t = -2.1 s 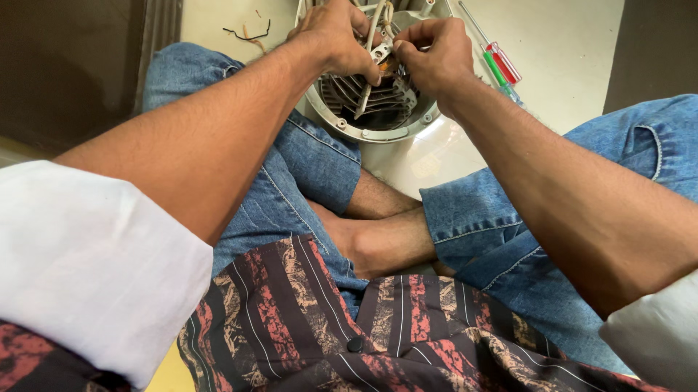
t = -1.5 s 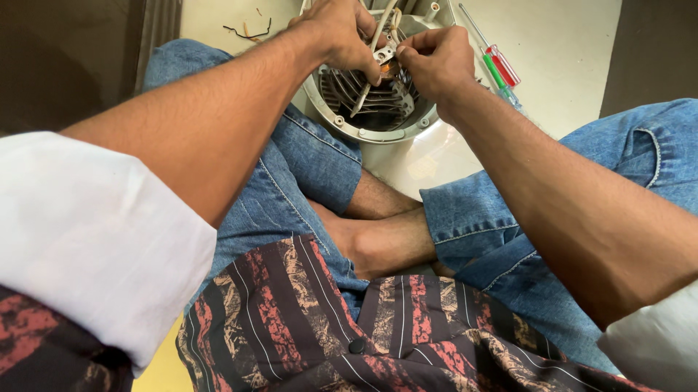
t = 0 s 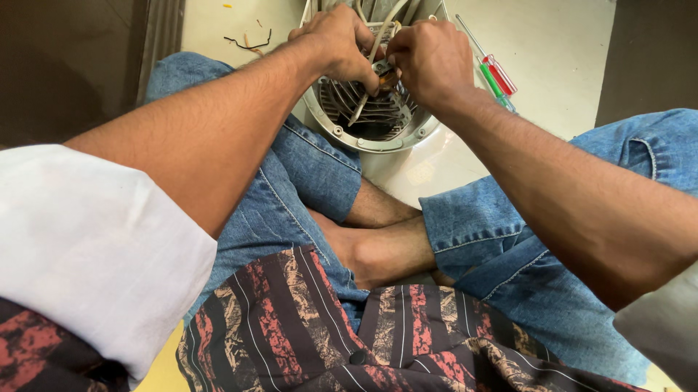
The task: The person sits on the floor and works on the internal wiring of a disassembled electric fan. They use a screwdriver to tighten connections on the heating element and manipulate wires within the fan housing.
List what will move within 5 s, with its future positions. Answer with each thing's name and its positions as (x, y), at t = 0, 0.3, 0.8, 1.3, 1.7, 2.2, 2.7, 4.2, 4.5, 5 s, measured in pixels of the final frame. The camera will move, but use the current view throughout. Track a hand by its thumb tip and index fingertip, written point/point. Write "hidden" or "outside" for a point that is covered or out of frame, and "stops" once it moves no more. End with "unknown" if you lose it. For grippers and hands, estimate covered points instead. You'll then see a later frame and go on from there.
right hand: (395, 58)/(393, 53) (390, 57)/(392, 51) (393, 59)/(395, 53) (393, 59)/(388, 52) (384, 59)/(396, 57) (393, 69)/(392, 63) (396, 70)/(389, 63) (388, 74)/(392, 69) (386, 77)/(396, 76) (395, 95)/(400, 78)

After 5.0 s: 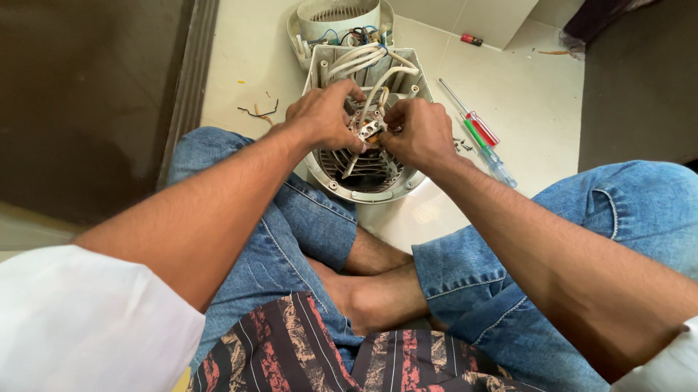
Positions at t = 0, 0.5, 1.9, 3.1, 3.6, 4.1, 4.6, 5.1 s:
red-handled screwdriver: (471, 118) (471, 118) (473, 92) (494, 51) (460, 68) (432, 81) (422, 83) (422, 83)
fan motor and heating element assembly: (371, 136) (372, 134) (382, 114) (382, 114) (393, 138) (375, 140) stops
left hand: (360, 153)/(357, 100) (363, 144)/(352, 95) (464, 104)/(472, 102) (467, 95)/(443, 65) (406, 128)/(390, 105) (368, 146)/(367, 122) (370, 149)/(355, 126) (370, 152)/(363, 132)
right hand: (387, 139)/(390, 124) (387, 141)/(390, 124) (474, 109)/(491, 95) (511, 30)/(519, 39) (457, 31)/(476, 29) (435, 45)/(449, 39) (425, 49)/(439, 43) (427, 50)/(438, 47)

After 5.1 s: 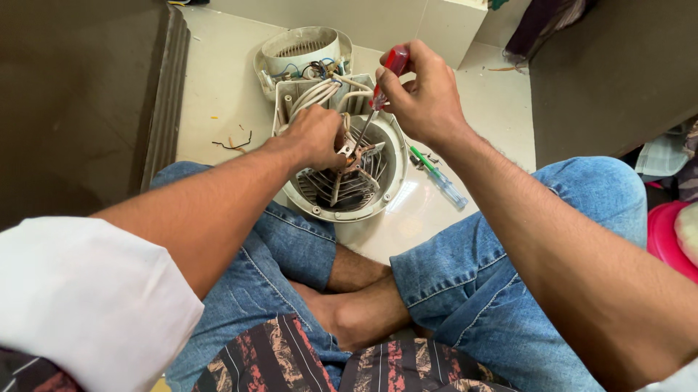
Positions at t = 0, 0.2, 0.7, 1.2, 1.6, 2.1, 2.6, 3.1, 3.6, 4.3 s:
red-handled screwdriver: (378, 98) (377, 100) (374, 97) (365, 98) (368, 94) (368, 96) (367, 97) (367, 97) (366, 96) (361, 96)
left hand: (342, 166)/(335, 148) (341, 167)/(335, 147) (343, 165)/(339, 145) (331, 167)/(322, 128) (330, 176)/(319, 152) (323, 166)/(320, 152) (321, 168)/(320, 149) (327, 167)/(319, 140) (319, 167)/(331, 141) (338, 172)/(335, 149)
right hand: (382, 69)/(392, 66) (381, 69)/(388, 63) (375, 74)/(382, 61) (367, 81)/(377, 68) (371, 75)/(377, 63) (372, 74)/(377, 63) (370, 74)/(377, 64) (370, 73)/(377, 62) (370, 72)/(377, 62) (357, 79)/(371, 61)

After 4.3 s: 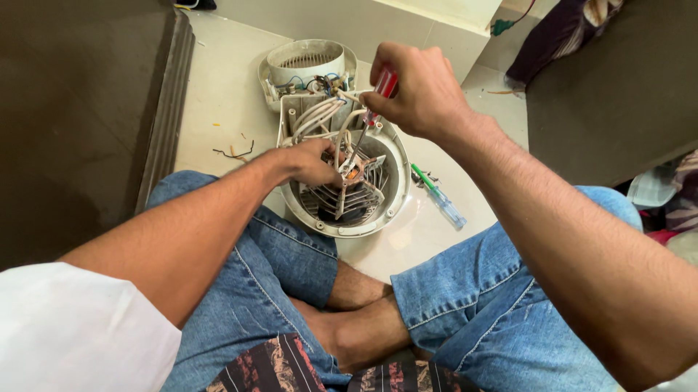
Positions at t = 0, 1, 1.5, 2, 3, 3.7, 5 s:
right hand: (368, 98)/(383, 81) (381, 114)/(381, 97) (370, 116)/(385, 100) (367, 105)/(392, 93) (368, 96)/(385, 100) (369, 118)/(379, 107) (375, 128)/(384, 104)

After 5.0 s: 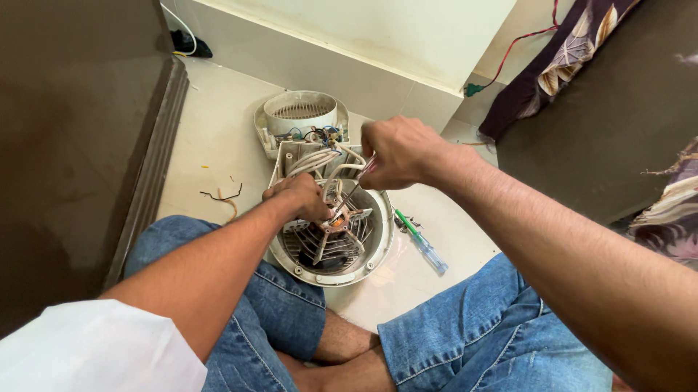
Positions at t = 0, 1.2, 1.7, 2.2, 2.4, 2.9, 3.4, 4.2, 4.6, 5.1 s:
red-handled screwdriver: (368, 168) (361, 178) (365, 174) (360, 176) (363, 171) (357, 179) (367, 171) (359, 172) stops
right hand: (370, 180)/(380, 158) (355, 178)/(373, 173) (366, 180)/(367, 167) (359, 174)/(370, 157) (371, 175)/(367, 154) (356, 173)/(370, 167) (371, 176)/(371, 163) (359, 179)/(363, 163) (362, 182)/(374, 163) (360, 171)/(369, 168)

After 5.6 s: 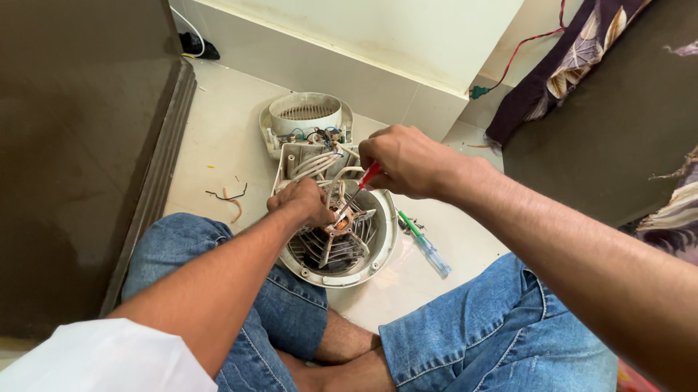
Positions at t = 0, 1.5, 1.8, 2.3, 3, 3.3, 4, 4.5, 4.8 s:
right hand: (367, 184)/(375, 168) (365, 183)/(363, 167) (361, 177)/(368, 171) (375, 183)/(372, 170) (362, 177)/(391, 175) (371, 179)/(375, 165) (361, 158)/(382, 163) (373, 174)/(366, 165) (358, 165)/(358, 159)

